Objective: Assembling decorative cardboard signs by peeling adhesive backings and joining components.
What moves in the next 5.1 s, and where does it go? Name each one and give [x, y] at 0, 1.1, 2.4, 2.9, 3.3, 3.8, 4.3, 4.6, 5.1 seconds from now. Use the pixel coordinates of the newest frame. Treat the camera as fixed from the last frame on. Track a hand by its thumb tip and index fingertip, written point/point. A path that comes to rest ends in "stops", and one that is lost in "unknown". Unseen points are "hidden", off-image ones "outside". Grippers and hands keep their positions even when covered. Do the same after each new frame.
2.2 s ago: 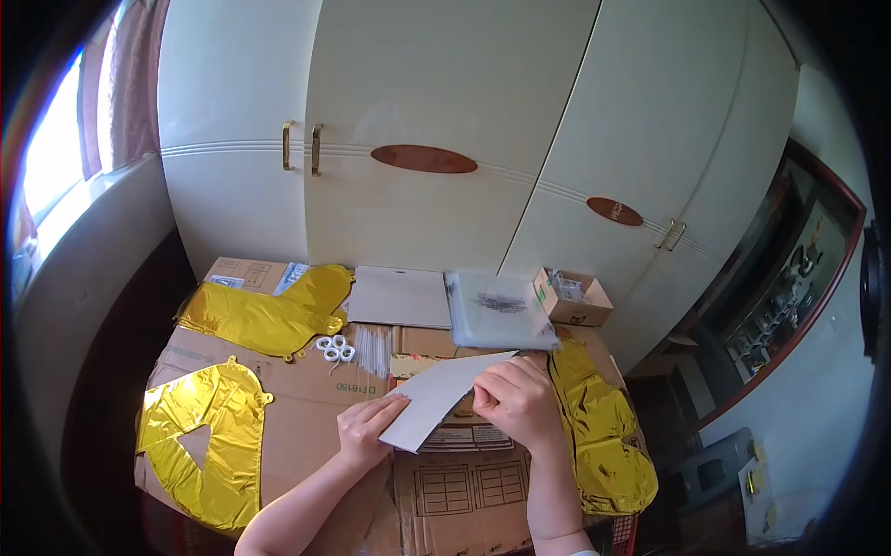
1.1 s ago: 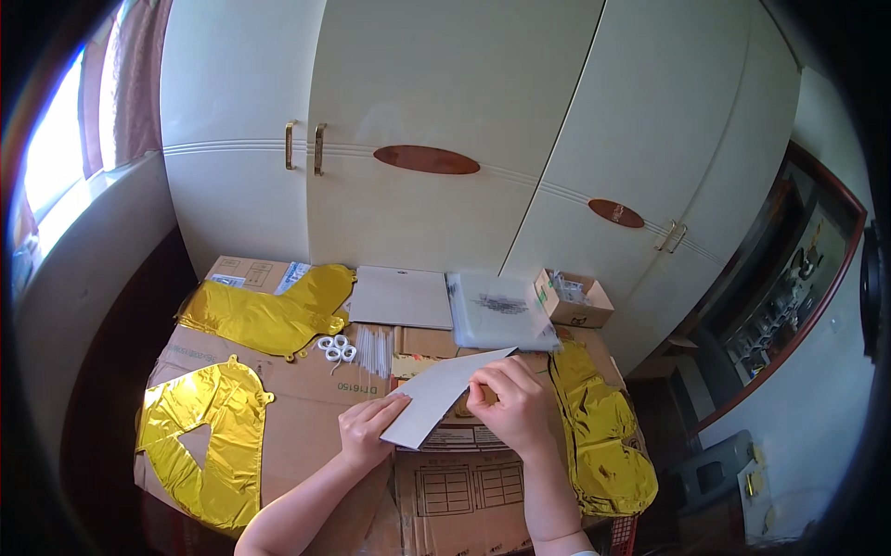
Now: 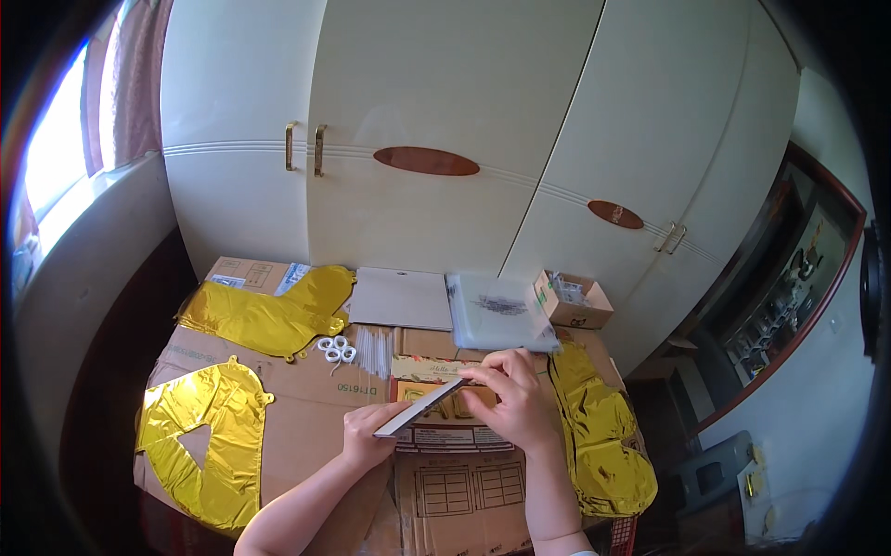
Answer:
left hand: [403, 416]/[407, 403] [415, 427]/[415, 412] stops
right hand: [474, 388]/[470, 377] [455, 391]/[452, 373] [435, 400]/[426, 398] [437, 401]/[427, 395] [428, 399]/[425, 387] [436, 398]/[425, 393] [503, 370]/[500, 365] [465, 389]/[470, 383] [478, 390]/[484, 392]

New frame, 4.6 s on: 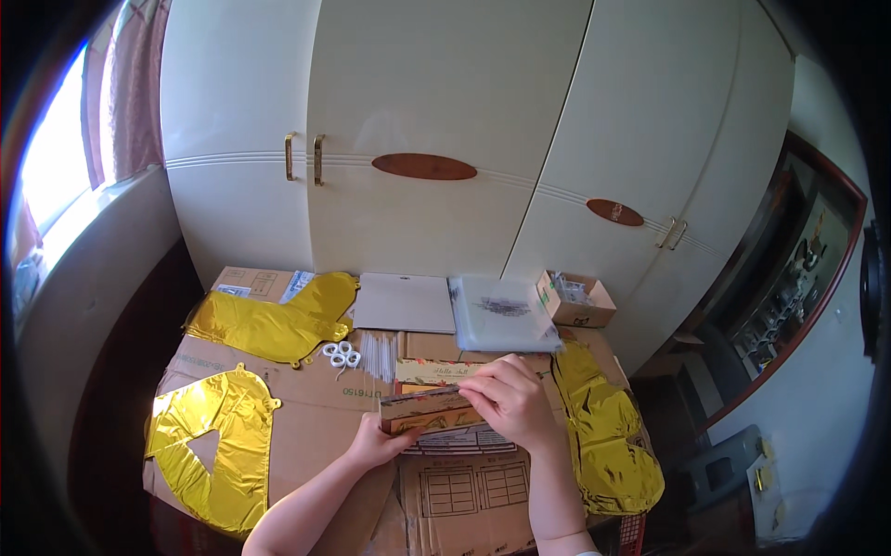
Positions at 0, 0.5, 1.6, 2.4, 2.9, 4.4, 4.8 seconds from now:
left hand: [419, 429]/[419, 419] [418, 430]/[418, 420] [430, 439]/[428, 424] [432, 440]/[427, 430] [432, 439]/[427, 431] [400, 408]/[402, 395] [395, 406]/[395, 394]
right hand: [464, 390]/[468, 383] [476, 390]/[483, 392] [446, 407]/[444, 401] [441, 417]/[443, 417] [452, 408]/[457, 404] [505, 356]/[525, 324] [479, 371]/[494, 343]

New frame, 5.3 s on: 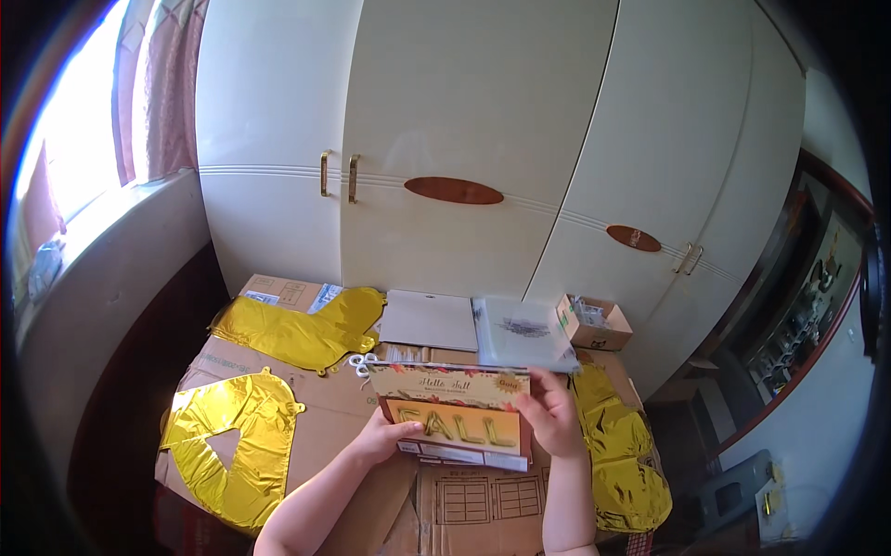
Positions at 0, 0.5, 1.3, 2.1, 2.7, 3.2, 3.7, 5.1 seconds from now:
left hand: [421, 425]/[424, 400] [433, 432]/[436, 423] [435, 434]/[439, 426] [457, 448]/[456, 438] [448, 436]/[444, 416] [416, 482]/[416, 478] outside outside
right hand: [517, 397]/[512, 367] [497, 407]/[492, 389] [486, 403]/[484, 400] [502, 399]/[503, 391] [489, 402]/[489, 392] [469, 451]/[457, 437] outside outside

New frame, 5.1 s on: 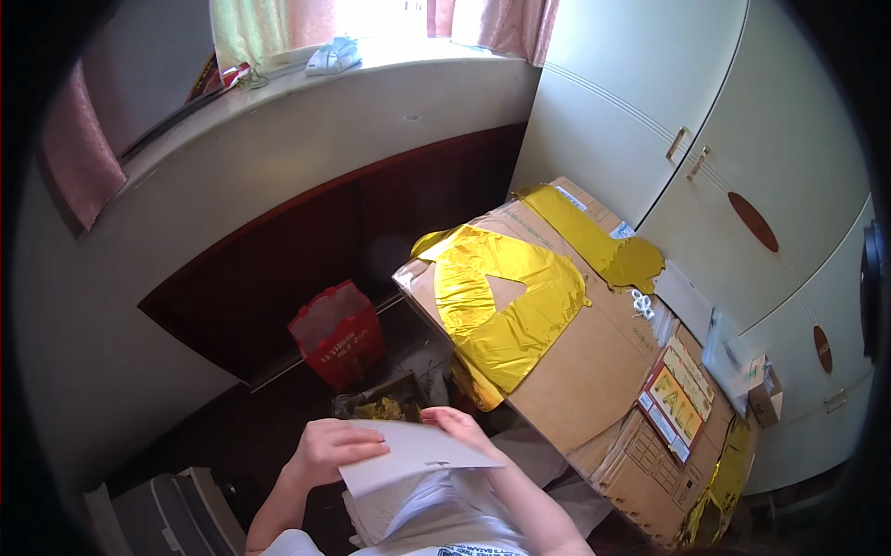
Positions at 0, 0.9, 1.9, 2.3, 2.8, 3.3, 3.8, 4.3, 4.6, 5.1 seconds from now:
left hand: [373, 452]/[383, 447] [512, 450]/[533, 455] [540, 457]/[543, 441] [537, 446]/[547, 437] [539, 449]/[543, 435] [537, 452]/[538, 445] [540, 459]/[538, 455] [542, 456]/[543, 445] [543, 448]/[546, 433] [545, 447]/[551, 431]
right hand: [437, 415]/[424, 411] [563, 492]/[572, 476] [624, 434]/[632, 425] [625, 437]/[625, 429] [631, 429]/[631, 422] [639, 423]/[628, 424] [637, 448]/[624, 443] [636, 454]/[637, 440] [646, 441]/[652, 429] [666, 437]/[673, 424]

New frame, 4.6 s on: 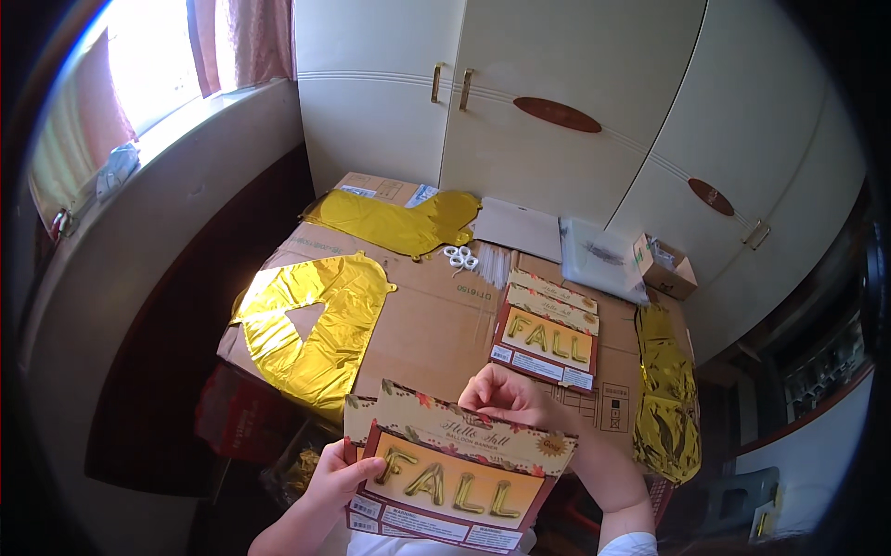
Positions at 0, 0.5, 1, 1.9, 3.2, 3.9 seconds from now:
left hand: [381, 460]/[386, 441] [379, 459]/[384, 439] [278, 448]/[269, 421] [338, 414]/[344, 401] [455, 446]/[466, 435] [455, 452]/[469, 437]
right hand: [481, 416]/[484, 399] [507, 400]/[516, 380] [475, 376]/[473, 368] [435, 470]/[438, 439] [545, 426]/[564, 416] [540, 443]/[541, 427]

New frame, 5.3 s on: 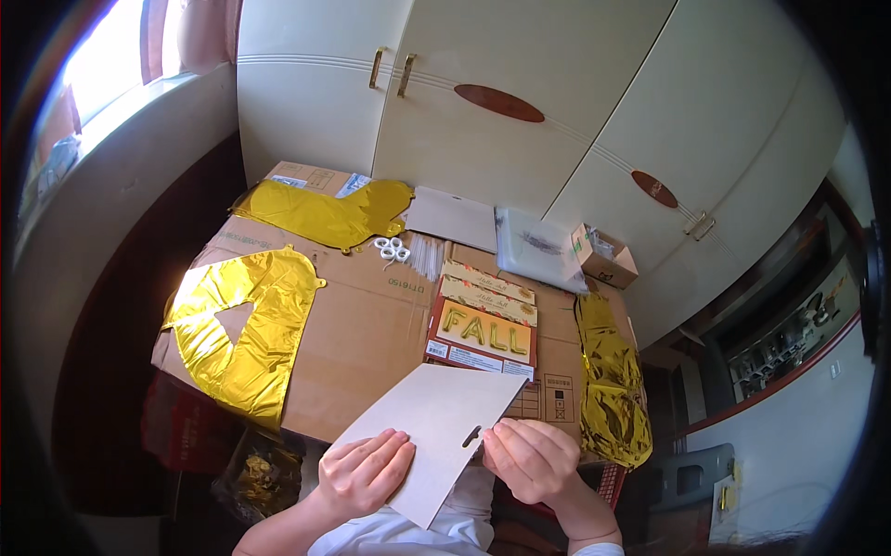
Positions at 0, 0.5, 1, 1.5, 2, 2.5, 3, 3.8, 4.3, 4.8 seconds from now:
left hand: [403, 458]/[406, 447] [405, 456]/[407, 443] [399, 457]/[402, 443] [393, 457]/[396, 445] [393, 461]/[397, 448] [381, 463]/[384, 449] [375, 463]/[370, 441] [347, 447]/[345, 431] [354, 455]/[361, 442] [356, 459]/[358, 444]
right hand: [494, 441]/[490, 434] [500, 437]/[497, 434] [493, 429]/[494, 424] [488, 429]/[488, 427] [500, 420]/[500, 420] [483, 430]/[487, 420] [515, 417]/[528, 416] [338, 492]/[326, 487] [383, 450]/[376, 447] [384, 444]/[377, 436]

